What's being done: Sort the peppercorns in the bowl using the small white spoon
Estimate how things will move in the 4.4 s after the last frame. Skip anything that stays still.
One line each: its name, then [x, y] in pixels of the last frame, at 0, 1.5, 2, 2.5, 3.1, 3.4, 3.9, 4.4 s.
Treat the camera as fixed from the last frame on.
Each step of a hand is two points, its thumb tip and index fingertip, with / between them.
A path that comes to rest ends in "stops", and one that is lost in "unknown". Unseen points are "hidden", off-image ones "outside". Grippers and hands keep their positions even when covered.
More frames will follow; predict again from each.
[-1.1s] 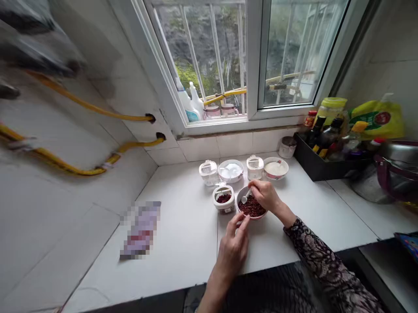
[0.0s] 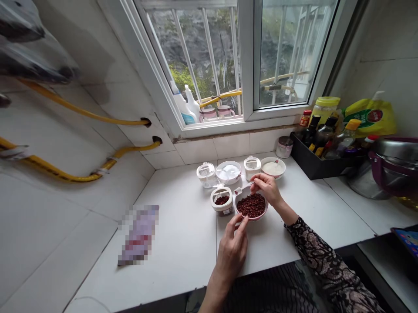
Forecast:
small white plastic spoon: [243, 188] [245, 201] [248, 198] [245, 198] [247, 196] [246, 200] stops
right hand: [253, 178]/[250, 181] [252, 191]/[249, 194] [254, 189]/[250, 193] [252, 190]/[249, 194] [256, 186]/[252, 188] stops

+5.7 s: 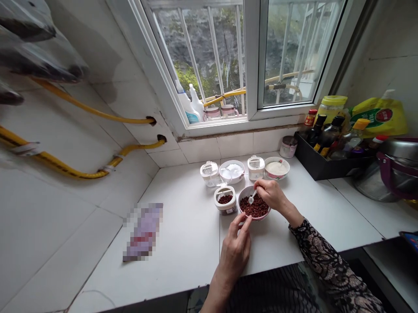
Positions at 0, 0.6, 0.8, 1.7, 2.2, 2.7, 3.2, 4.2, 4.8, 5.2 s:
small white plastic spoon: [253, 197] [248, 197] [248, 196] [248, 197] [240, 187] [251, 193] [247, 198] [249, 198] [250, 203] [249, 204]
right hand: [258, 187]/[255, 191] [256, 189]/[253, 192] [258, 187]/[254, 189] [256, 188]/[253, 190] [249, 183]/[247, 183] [258, 184]/[255, 189] [255, 191]/[252, 195] [258, 189]/[254, 190] [257, 192]/[254, 195] [256, 196]/[253, 198]

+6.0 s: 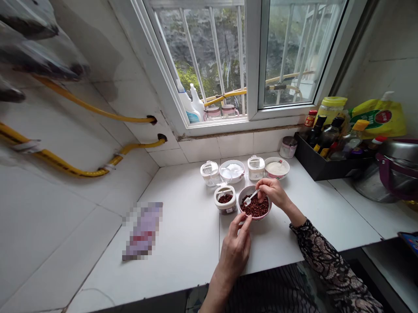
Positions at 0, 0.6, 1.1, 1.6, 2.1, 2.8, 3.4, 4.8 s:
small white plastic spoon: [250, 198] [244, 186] [254, 191] [250, 197] [250, 195] [248, 189] [247, 200] [247, 202]
right hand: [260, 189]/[256, 190] [252, 181]/[250, 182] [260, 183]/[256, 188] [259, 188]/[255, 191] [259, 184]/[257, 186] [257, 183]/[252, 186] [255, 191]/[252, 195] [255, 194]/[253, 197]

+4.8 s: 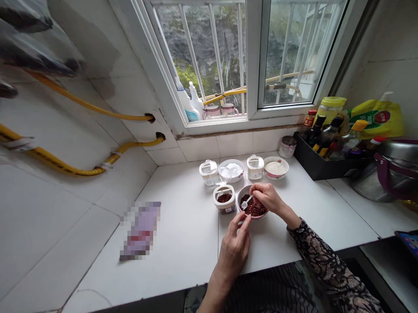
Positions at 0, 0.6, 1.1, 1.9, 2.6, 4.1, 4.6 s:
small white plastic spoon: [247, 202] [248, 197] [247, 202] [249, 198] [234, 189] [248, 196] [233, 193]
right hand: [254, 194]/[252, 196] [257, 189]/[254, 192] [254, 195]/[251, 197] [259, 191]/[255, 192] [243, 187]/[239, 188] [254, 182]/[255, 187] [243, 190]/[238, 192]

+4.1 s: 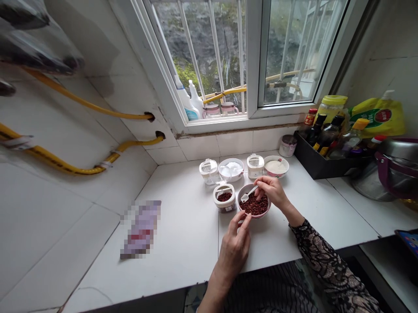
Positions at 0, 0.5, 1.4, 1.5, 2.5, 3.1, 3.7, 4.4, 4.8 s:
small white plastic spoon: [248, 195] [233, 192] [248, 196] [248, 196] [232, 189] [246, 196] [247, 195] [234, 188] [251, 194]
right hand: [254, 181]/[254, 186] [243, 189]/[238, 191] [254, 186]/[252, 189] [254, 186]/[252, 189] [244, 188]/[238, 190] [252, 188]/[249, 192] [255, 186]/[253, 188] [243, 187]/[239, 188] [257, 185]/[254, 189]

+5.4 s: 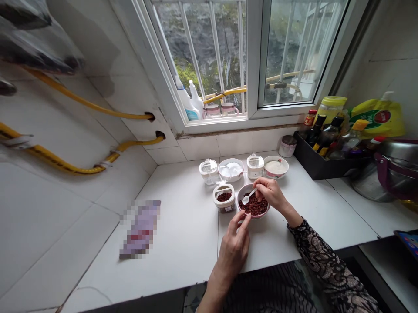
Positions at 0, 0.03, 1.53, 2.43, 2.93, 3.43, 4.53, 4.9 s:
small white plastic spoon: [249, 197] [249, 197] [242, 185] [247, 196] [248, 196] [247, 188] [247, 197] [248, 195]
right hand: [257, 186]/[253, 189] [257, 186]/[253, 189] [251, 180]/[248, 181] [254, 189]/[251, 192] [255, 187]/[253, 189] [254, 180]/[253, 182] [255, 188]/[252, 190] [256, 186]/[254, 188]

